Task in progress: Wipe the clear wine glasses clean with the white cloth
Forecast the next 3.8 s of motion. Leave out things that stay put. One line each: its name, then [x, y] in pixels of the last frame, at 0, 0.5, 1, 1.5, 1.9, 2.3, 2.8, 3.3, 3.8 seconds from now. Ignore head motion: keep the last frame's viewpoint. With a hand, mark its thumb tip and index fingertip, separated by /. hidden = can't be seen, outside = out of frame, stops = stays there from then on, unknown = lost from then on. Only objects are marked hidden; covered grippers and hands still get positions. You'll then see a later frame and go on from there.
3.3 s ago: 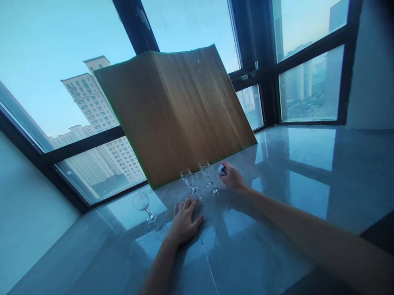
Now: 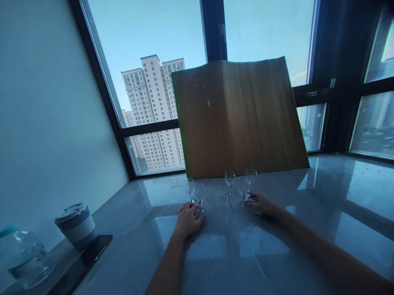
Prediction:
white cloth: [249, 199] [233, 200] [223, 200] [222, 200] [219, 200] [219, 201] [217, 201] stops
clear wine glass: [245, 189] [228, 189] [218, 189] [216, 189] [214, 189] [214, 188] [212, 188] [210, 187] [209, 187]
left hand: [204, 216]/[201, 208] [201, 214]/[198, 209] [200, 213]/[197, 208] [200, 213]/[196, 206] [202, 211]/[197, 207] [201, 206]/[197, 206] [204, 211]/[199, 200] [203, 207]/[199, 199] [202, 206]/[199, 199]
right hand: [246, 203]/[245, 201] [228, 203]/[229, 201] [221, 200]/[220, 197] [221, 203]/[219, 199] [219, 201]/[218, 197] [219, 203]/[218, 202] [218, 205]/[216, 202] [215, 205]/[213, 203] [215, 206]/[212, 202]

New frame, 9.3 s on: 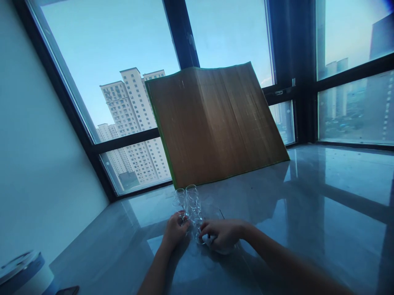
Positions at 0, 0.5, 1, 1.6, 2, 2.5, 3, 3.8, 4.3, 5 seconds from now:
white cloth: hidden [220, 207] [220, 204] [219, 203] [222, 197] [220, 196] [217, 195] [215, 193] [222, 184] [220, 186]
clear wine glass: [198, 228] [199, 227] [199, 227] [199, 227] [199, 227] [199, 223] [198, 218] [205, 211] [210, 194] [216, 201]
left hand: [188, 221]/[188, 217] [180, 224]/[177, 217] [178, 218]/[177, 233] [189, 217]/[185, 234] [199, 221]/[190, 234] [202, 229]/[199, 224] [202, 227]/[203, 229] [210, 225]/[213, 231] [214, 206]/[218, 208] [212, 212]/[217, 213]
right hand: [216, 248]/[200, 246] [223, 213]/[214, 202] [218, 201]/[222, 192] [218, 202]/[220, 190] [226, 203]/[221, 184] [222, 204]/[222, 179] [220, 201]/[221, 178] [217, 194]/[220, 175] [223, 189]/[227, 173] [222, 187]/[221, 175]

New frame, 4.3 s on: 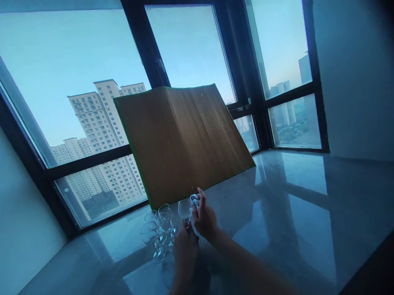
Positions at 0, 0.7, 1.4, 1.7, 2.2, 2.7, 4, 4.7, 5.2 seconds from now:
white cloth: [195, 201] [194, 202] [192, 201] [191, 207] [185, 218] [188, 227] [199, 218] [191, 216] [190, 217]
clear wine glass: [185, 212] [192, 219] [191, 217] [191, 220] [186, 223] [189, 229] [197, 224] [187, 222] [186, 225]
left hand: [189, 226]/[194, 227] [188, 232]/[193, 233] [189, 232]/[193, 232] [188, 233]/[192, 233] [184, 232]/[190, 232] [185, 236]/[190, 237] [195, 237]/[198, 241] [191, 233]/[187, 218] [189, 227]/[183, 216]
right hand: [196, 206]/[199, 188] [195, 203]/[194, 191] [196, 204]/[192, 189] [191, 207]/[188, 200] [183, 223]/[178, 204] [184, 209]/[177, 219] [210, 189]/[198, 198] [203, 199]/[195, 203] [196, 209]/[197, 203]

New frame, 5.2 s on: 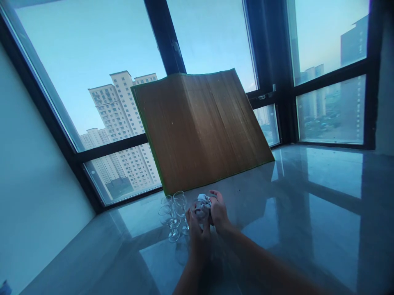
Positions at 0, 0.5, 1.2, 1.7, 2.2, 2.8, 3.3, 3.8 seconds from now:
white cloth: [204, 204] [203, 208] [205, 206] [197, 210] [199, 206] [219, 192] [222, 192] hidden
clear wine glass: [199, 211] [197, 210] [196, 210] [193, 213] [199, 209] [215, 195] [217, 193] [219, 191]
left hand: [203, 213]/[197, 203] [200, 214]/[193, 205] [199, 212]/[191, 205] [192, 214]/[189, 207] [203, 213]/[200, 205] [193, 215]/[191, 217] [186, 216]/[180, 217] unknown
right hand: [210, 197]/[210, 192] [208, 202]/[204, 197] [207, 193]/[207, 194] [199, 204]/[195, 198] [192, 217]/[194, 194] [213, 192]/[216, 183] [215, 192]/[220, 183] [222, 195]/[224, 189]

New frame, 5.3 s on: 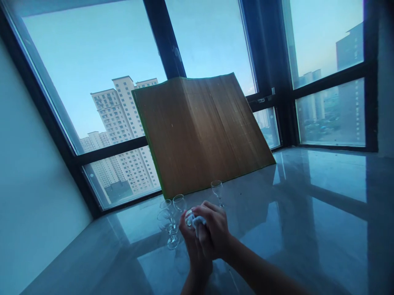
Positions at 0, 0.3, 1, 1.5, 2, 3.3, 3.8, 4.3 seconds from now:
white cloth: [196, 220] [195, 222] [196, 215] [197, 206] [194, 210] [202, 208] [204, 209] [201, 217]
clear wine glass: [191, 221] [191, 222] [193, 219] [193, 213] [191, 217] [198, 215] [194, 212] [187, 217]
left hand: [195, 223]/[185, 213] [194, 223]/[183, 215] [197, 219]/[188, 212] [194, 216]/[186, 211] [193, 217]/[185, 211] [200, 217]/[194, 210] [186, 219]/[190, 210] [171, 213]/[183, 209]
right hand: [199, 225]/[191, 214] [198, 228]/[189, 218] [197, 217]/[195, 199] [207, 211]/[204, 191] [200, 216]/[196, 195] [205, 201]/[208, 187] [207, 204]/[207, 192] [202, 210]/[206, 195]

